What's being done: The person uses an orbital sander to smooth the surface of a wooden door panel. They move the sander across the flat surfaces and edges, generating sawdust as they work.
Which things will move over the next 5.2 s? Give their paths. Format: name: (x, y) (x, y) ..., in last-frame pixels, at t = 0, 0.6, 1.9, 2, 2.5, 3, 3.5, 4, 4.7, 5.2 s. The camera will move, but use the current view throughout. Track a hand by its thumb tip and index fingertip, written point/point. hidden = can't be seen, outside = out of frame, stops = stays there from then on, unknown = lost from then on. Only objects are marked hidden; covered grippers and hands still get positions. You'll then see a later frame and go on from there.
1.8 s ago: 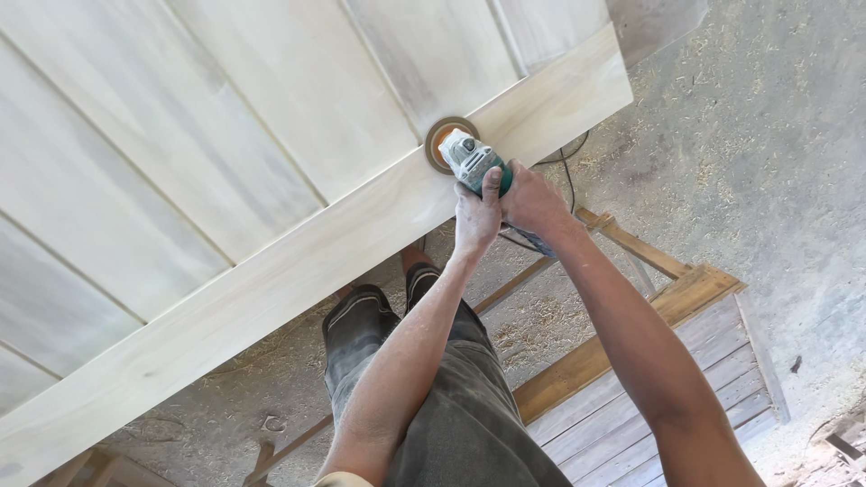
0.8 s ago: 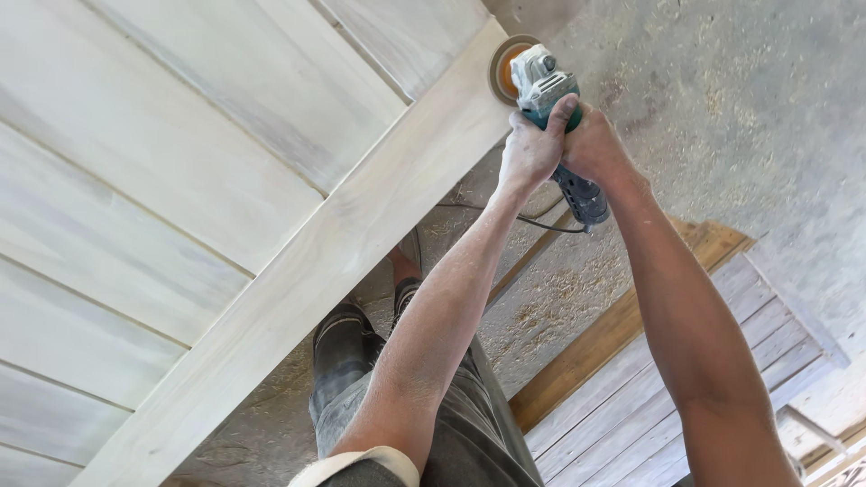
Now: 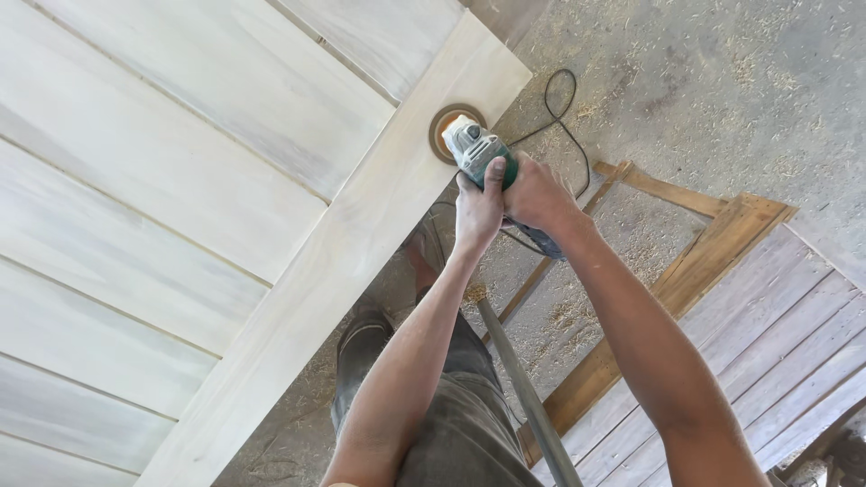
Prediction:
left hand: (499, 156)/(477, 169) (478, 176)/(460, 184) (277, 414)/(294, 381) (295, 398)/(311, 368) (317, 347)/(334, 323) outside/(235, 452) (303, 375)/(321, 354) (373, 282)/(379, 271) (492, 145)/(477, 163) (538, 130)/(511, 150)
right hand: (496, 184)/(511, 172) (474, 199)/(487, 192) (294, 422)/(308, 400) (312, 404)/(328, 383) (331, 345)/(347, 332) (234, 485)/(243, 464) (316, 385)/(331, 363) (392, 286)/(407, 271) (504, 166)/(513, 152) (531, 156)/(534, 143)

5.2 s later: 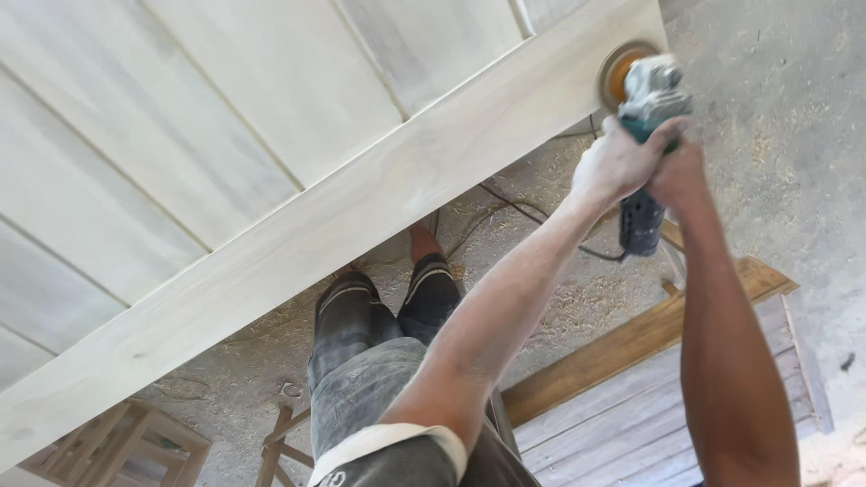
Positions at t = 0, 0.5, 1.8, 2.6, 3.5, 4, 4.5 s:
left hand: (680, 119)/(614, 134) (366, 282)/(364, 261) (329, 332)/(340, 314) (198, 391)/(224, 358) (392, 282)/(390, 271) (508, 212)/(484, 209) (323, 307)/(330, 287)
right hand: (631, 148)/(637, 136) (372, 286)/(388, 268) (332, 339)/(355, 323) (236, 384)/(254, 363) (399, 291)/(419, 277) (512, 225)/(520, 212) (337, 318)/(367, 294)

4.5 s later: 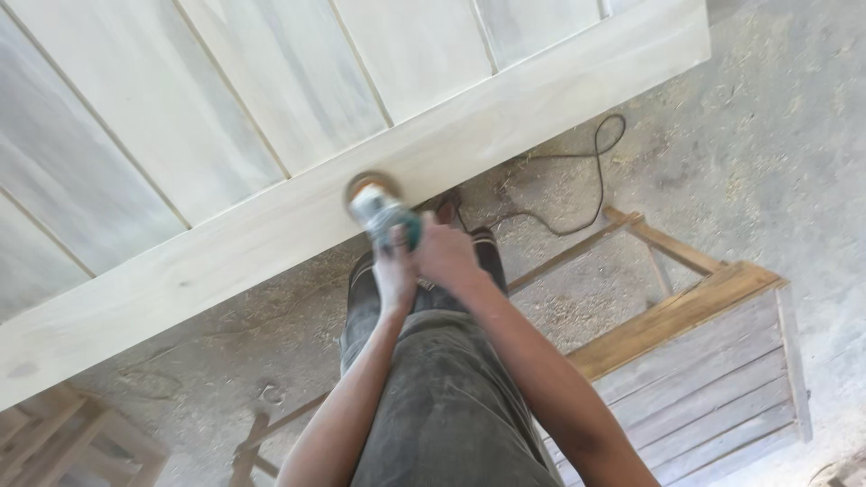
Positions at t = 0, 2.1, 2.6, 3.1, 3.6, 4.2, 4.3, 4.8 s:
left hand: (400, 220)/(394, 216) (543, 159)/(531, 157) (635, 115)/(597, 127) (726, 66)/(666, 97) (649, 101)/(604, 119) (520, 184)/(500, 186) (538, 173)/(514, 177) (624, 104)/(579, 122)
right hand: (405, 239)/(431, 223) (543, 173)/(561, 161) (633, 132)/(645, 122) (693, 101)/(701, 99) (613, 134)/(616, 138) (521, 202)/(542, 187) (538, 195)/(558, 179) (601, 139)/(610, 133)

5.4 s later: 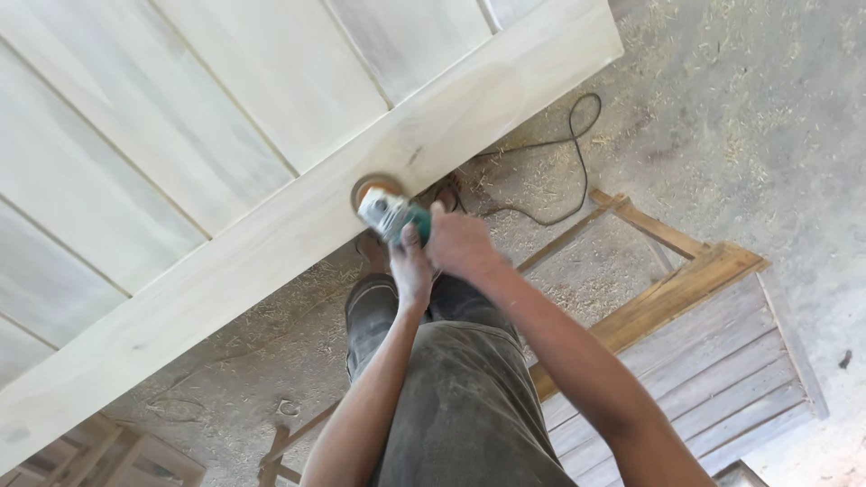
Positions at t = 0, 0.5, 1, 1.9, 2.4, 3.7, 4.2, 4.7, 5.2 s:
left hand: (410, 225)/(413, 222) (595, 109)/(557, 128) (644, 37)/(590, 67) (466, 167)/(453, 174) (469, 124)/(454, 135) (498, 135)/(482, 151) (305, 232)/(325, 228) (110, 403)/(142, 381) (267, 320)/(281, 316)
right hand: (428, 234)/(443, 220) (581, 136)/(592, 132) (609, 82)/(614, 81) (471, 187)/(489, 173) (462, 153)/(473, 146) (513, 157)/(520, 139) (346, 237)/(364, 212) (130, 416)/(146, 381) (272, 335)/(298, 315)

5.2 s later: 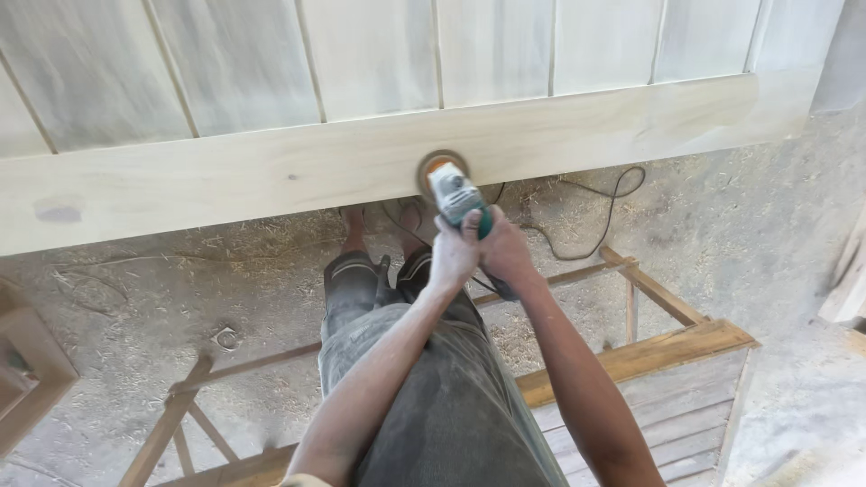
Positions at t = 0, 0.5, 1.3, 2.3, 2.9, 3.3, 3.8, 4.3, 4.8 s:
left hand: (475, 215)/(450, 223) (551, 168)/(511, 174) (239, 225)/(245, 223) (550, 167)/(509, 174) (93, 223)/(128, 225) (222, 202)/(236, 215) (320, 190)/(315, 195) (133, 277)/(159, 271) (280, 258)/(284, 259)
right hand: (462, 233)/(483, 226) (515, 194)/(521, 194) (247, 248)/(279, 229) (515, 188)/(521, 186) (132, 244)/(173, 229) (215, 216)/(262, 215) (338, 203)/(352, 207) (158, 292)/(193, 276) (295, 270)/(324, 262)

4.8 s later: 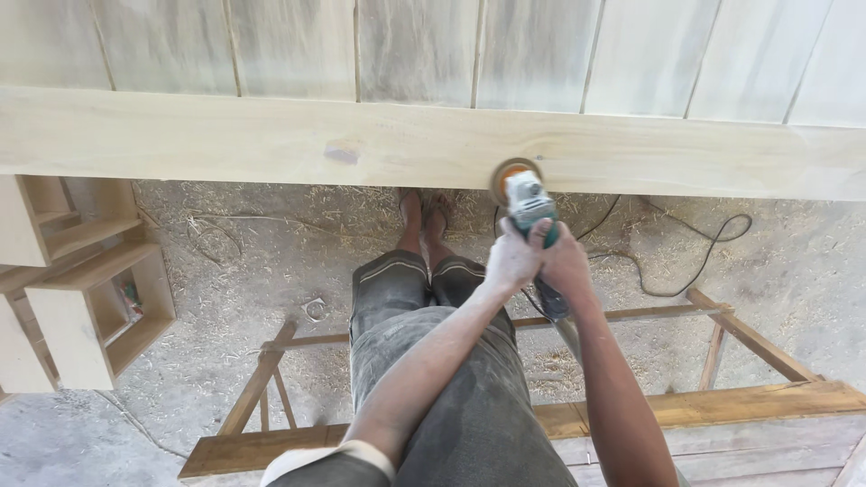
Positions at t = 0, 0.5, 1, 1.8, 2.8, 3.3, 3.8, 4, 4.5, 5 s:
left hand: (547, 219)/(514, 224) (446, 214)/(427, 215) (110, 190)/(136, 197) (270, 180)/(285, 185) (68, 160)/(103, 167) (246, 153)/(255, 166) (413, 158)/(403, 170) (475, 172)/(453, 179) (348, 214)/(339, 212) (290, 201)/(289, 200)
right hand: (530, 235)/(548, 234) (441, 231)/(459, 224) (123, 219)/(151, 195) (283, 198)/(309, 198) (64, 184)/(106, 172) (239, 175)/(276, 176) (411, 186)/(432, 188) (459, 195)/(472, 198) (339, 231)/(360, 227) (283, 215)/(315, 222)

